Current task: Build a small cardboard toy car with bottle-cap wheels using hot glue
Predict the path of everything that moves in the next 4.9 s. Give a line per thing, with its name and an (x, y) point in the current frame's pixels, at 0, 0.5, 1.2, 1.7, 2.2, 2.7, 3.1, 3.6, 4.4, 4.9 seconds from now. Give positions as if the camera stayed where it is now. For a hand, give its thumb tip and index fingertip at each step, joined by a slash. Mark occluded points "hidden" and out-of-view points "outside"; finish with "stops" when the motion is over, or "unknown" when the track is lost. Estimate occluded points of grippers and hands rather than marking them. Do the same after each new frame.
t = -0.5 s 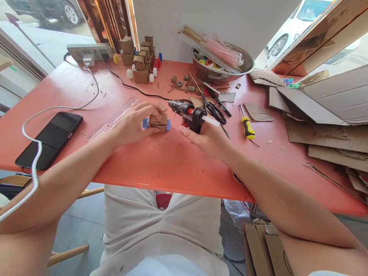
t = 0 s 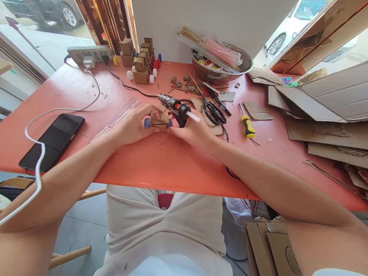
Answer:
black hot glue gun: (177, 108) (180, 105) (181, 105) (181, 106) (180, 106) (181, 106) (179, 102) stops
left hand: (157, 127)/(156, 121) (158, 128)/(157, 121) (159, 128)/(157, 121) (159, 128)/(156, 122) (160, 128)/(155, 121) (161, 128)/(156, 122) (160, 129)/(154, 123) (157, 128)/(154, 125) (158, 133)/(165, 120) (157, 135)/(164, 117)
right hand: (166, 128)/(165, 116) (163, 119)/(168, 115) (159, 121)/(173, 119) (161, 123)/(170, 119) (156, 119)/(170, 117) (159, 122)/(171, 118) (153, 117)/(170, 115) (157, 119)/(170, 115) (160, 113)/(168, 116) (159, 115)/(168, 116)

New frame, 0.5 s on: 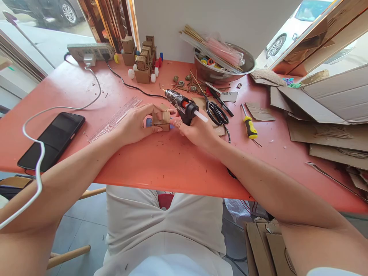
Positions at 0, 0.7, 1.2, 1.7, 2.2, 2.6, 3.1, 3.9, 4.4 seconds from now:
left hand: (160, 128)/(158, 121) (161, 128)/(159, 121) (160, 128)/(158, 121) (161, 128)/(157, 121) (163, 128)/(158, 122) (162, 129)/(156, 123) (159, 127)/(155, 125) (159, 133)/(167, 119) (158, 135)/(166, 116)
right hand: (165, 119)/(170, 115) (161, 120)/(176, 119) (163, 122)/(172, 119) (158, 119)/(172, 117) (161, 122)/(174, 118) (155, 117)/(172, 114) (159, 119)/(172, 115) (162, 113)/(170, 116) (161, 114)/(170, 116)

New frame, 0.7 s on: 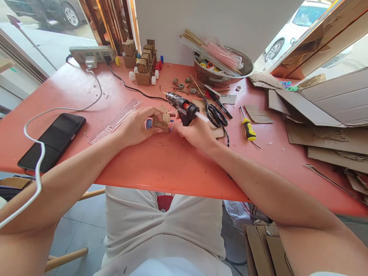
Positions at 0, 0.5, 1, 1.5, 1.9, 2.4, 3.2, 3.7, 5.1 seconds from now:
left hand: (160, 129)/(158, 122) (160, 129)/(158, 123) (161, 129)/(157, 123) (162, 130)/(157, 124) (162, 130)/(156, 124) (159, 129)/(155, 126) (159, 135)/(167, 121) (158, 137)/(166, 118) (155, 123)/(161, 126)

